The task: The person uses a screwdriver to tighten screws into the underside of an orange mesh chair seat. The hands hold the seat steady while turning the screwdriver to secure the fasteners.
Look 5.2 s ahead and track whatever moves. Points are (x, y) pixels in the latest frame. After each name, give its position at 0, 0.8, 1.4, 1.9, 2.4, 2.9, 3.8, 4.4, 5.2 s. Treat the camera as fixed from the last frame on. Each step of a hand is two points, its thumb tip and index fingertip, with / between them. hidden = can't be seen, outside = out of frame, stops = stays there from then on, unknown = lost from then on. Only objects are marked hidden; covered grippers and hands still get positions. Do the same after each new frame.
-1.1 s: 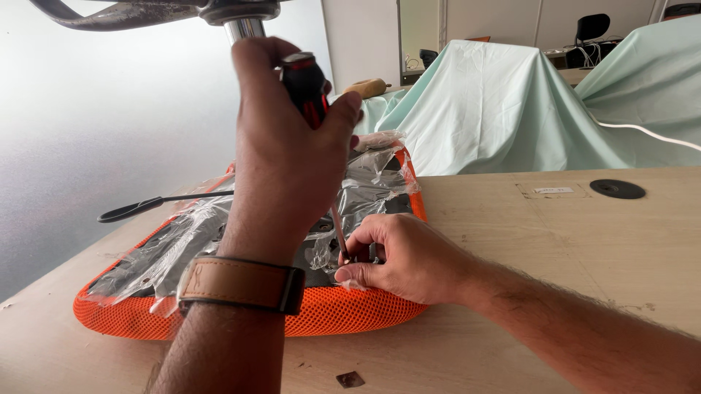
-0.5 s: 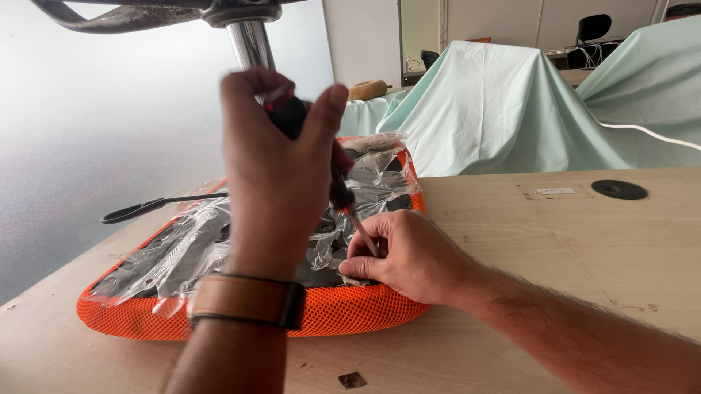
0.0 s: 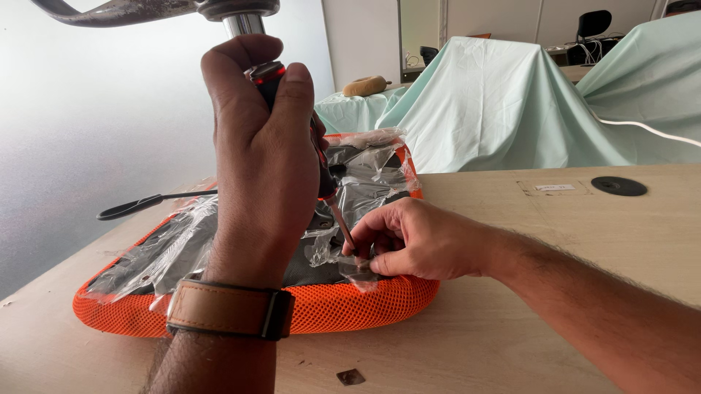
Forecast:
black and red screwdriver: (315, 164) (320, 171) (319, 169) (313, 169) (293, 151) (307, 156) (306, 145) (310, 150) (320, 150)
left hand: (295, 72)/(274, 49) (325, 91)/(312, 76) (324, 91)/(314, 78) (313, 94)/(303, 78) (269, 71)/(263, 56) (301, 65)/(288, 43) (295, 50)/(286, 36) (305, 66)/(291, 43) (323, 52)/(283, 27)
right hand: (367, 270)/(347, 260) (363, 272)/(358, 262) (345, 251)/(352, 250) (350, 260)/(341, 252) (355, 267)/(340, 251) (349, 276)/(345, 266) (347, 271)/(346, 264) (347, 271)/(352, 262) (341, 267)/(347, 262)

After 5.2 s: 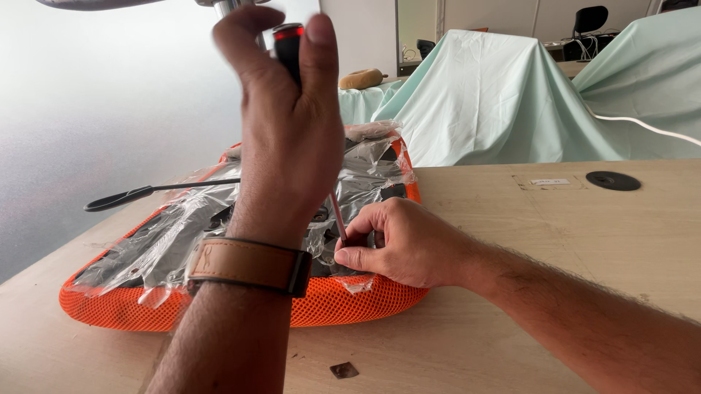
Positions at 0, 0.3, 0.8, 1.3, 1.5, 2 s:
black and red screwdriver: (318, 140) (333, 140) (307, 154) (307, 127) (317, 144) (314, 138)
left hand: (321, 39)/(281, 12) (339, 49)/(314, 30) (317, 55)/(291, 31) (280, 63)/(242, 18) (304, 81)/(271, 34) (310, 71)/(281, 25)

